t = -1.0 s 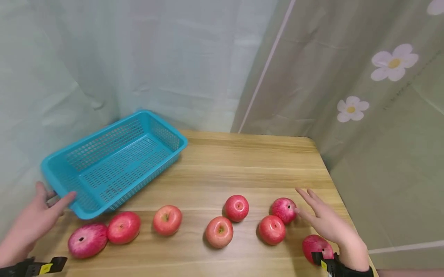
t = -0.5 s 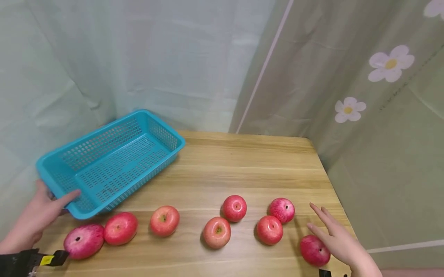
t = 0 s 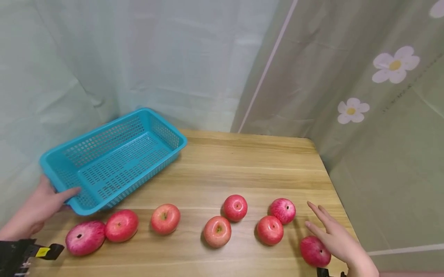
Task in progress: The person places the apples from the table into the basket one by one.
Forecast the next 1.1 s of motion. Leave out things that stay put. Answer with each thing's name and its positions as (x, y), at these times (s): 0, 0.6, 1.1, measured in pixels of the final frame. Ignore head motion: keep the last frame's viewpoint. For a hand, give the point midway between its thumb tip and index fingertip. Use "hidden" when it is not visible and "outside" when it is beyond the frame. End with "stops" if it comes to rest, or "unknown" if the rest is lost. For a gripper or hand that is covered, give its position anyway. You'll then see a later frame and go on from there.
turquoise plastic basket: (115, 162) (134, 158) (156, 155)
left hand: (59, 175) (83, 168) (103, 161)
right hand: (299, 214) (295, 211) (281, 200)

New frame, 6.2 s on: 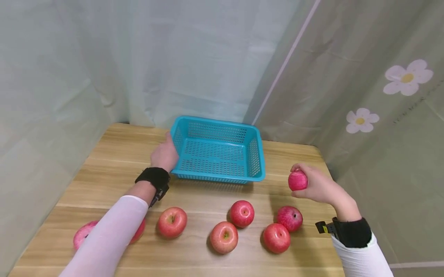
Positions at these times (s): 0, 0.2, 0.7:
dark pinkish-red apple: (300, 181) (285, 162) (250, 150)
right hand: (285, 184) (271, 164) (237, 153)

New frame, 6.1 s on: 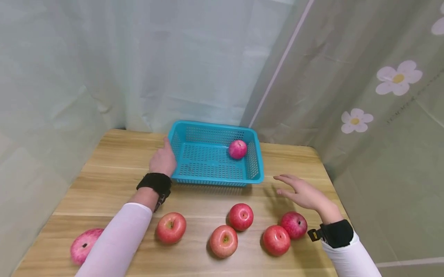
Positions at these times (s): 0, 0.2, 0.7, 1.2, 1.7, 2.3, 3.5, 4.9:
right hand: (268, 185) (271, 190) (278, 202) (281, 208) (282, 220) (281, 226) (278, 231) (282, 221)

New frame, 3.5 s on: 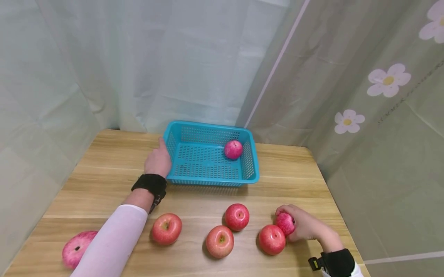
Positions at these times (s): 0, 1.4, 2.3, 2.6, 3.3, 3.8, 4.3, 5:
dark pinkish-red apple: (286, 224) (290, 216) (290, 207) (289, 205) (281, 194) (268, 180) (246, 168) (235, 171)
right hand: (274, 230) (277, 221) (277, 211) (276, 206) (268, 195) (254, 180) (232, 168) (220, 171)

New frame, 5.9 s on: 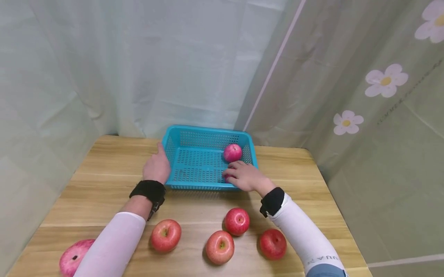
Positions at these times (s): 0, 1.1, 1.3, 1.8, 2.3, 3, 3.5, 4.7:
right hand: (217, 178) (217, 176) (217, 176) (216, 176) (217, 176) (218, 172) (225, 173) (238, 182)

